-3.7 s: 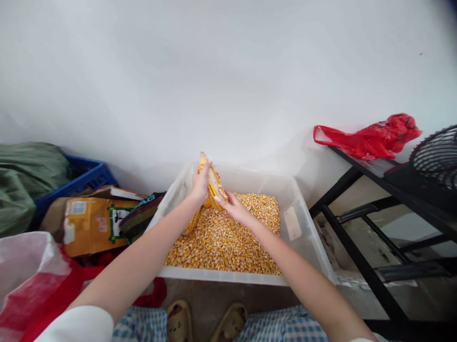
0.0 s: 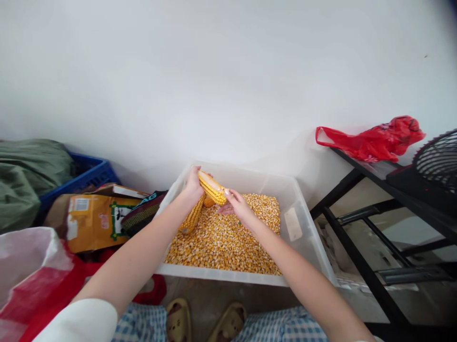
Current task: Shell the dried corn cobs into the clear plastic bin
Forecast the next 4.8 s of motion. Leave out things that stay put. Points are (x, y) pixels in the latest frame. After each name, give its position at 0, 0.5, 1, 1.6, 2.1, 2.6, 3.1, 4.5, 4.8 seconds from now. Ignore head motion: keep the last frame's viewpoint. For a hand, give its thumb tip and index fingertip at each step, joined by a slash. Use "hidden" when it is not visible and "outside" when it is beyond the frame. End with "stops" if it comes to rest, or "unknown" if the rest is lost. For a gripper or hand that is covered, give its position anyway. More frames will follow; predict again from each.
partly shelled yellow corn cob: (212, 188) (213, 189) (218, 189) (228, 204) (230, 210) (231, 210) (228, 211) (228, 215) (229, 211)
left hand: (201, 167)/(208, 171) (202, 164)/(208, 170) (207, 165)/(212, 172) (234, 175)/(234, 184) (234, 179)/(237, 188) (233, 178)/(239, 182) (234, 178)/(242, 188) (234, 177)/(242, 189) (231, 173)/(238, 184)
right hand: (228, 192)/(223, 192) (223, 197)/(218, 195) (233, 189)/(225, 197) (231, 189)/(221, 188) (237, 192)/(225, 190) (235, 187)/(224, 186) (236, 187)/(226, 187) (235, 188)/(226, 183) (237, 185)/(224, 187)

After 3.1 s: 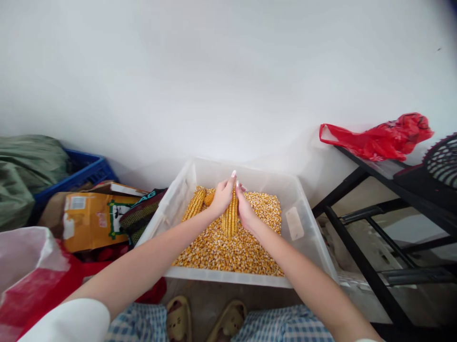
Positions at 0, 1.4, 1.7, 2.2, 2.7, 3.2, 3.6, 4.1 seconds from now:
left hand: (236, 176)/(244, 187) (236, 175)/(244, 187) (233, 171)/(240, 183) (236, 173)/(241, 187) (234, 171)/(240, 183) (237, 173)/(240, 185) (231, 169)/(235, 180) (228, 170)/(228, 181)

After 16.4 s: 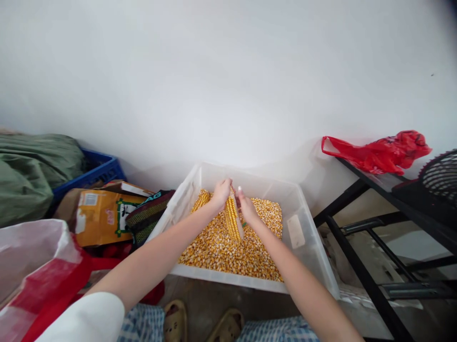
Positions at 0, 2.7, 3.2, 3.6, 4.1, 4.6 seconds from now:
partly shelled yellow corn cob: (233, 215) (263, 202) (262, 197) (265, 203) (261, 203) (261, 205)
left hand: (233, 179)/(233, 187) (252, 218)/(251, 206) (254, 215)/(251, 204) (253, 219)/(253, 204) (259, 221)/(254, 210) (256, 220)/(254, 209)
right hand: (239, 195)/(230, 205) (289, 190)/(274, 192) (291, 180)/(277, 186) (292, 191)/(280, 194) (287, 179)/(275, 188) (288, 186)/(279, 194)

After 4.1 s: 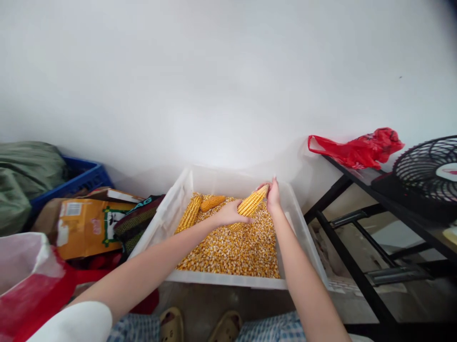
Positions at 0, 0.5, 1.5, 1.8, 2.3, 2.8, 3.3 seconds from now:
partly shelled yellow corn cob: (251, 202) (252, 204) (250, 203) (250, 205) (252, 204) (250, 201) (243, 195)
left hand: (250, 220)/(246, 209) (247, 220)/(245, 209) (241, 215)/(242, 203) (241, 219)/(241, 205) (251, 226)/(253, 211) (249, 221)/(248, 209) (247, 212)/(244, 199)
right hand: (276, 178)/(265, 187) (277, 184)/(269, 192) (272, 190)/(268, 190) (278, 187)/(271, 190) (280, 182)/(268, 187) (277, 178)/(265, 184) (254, 181)/(250, 177)

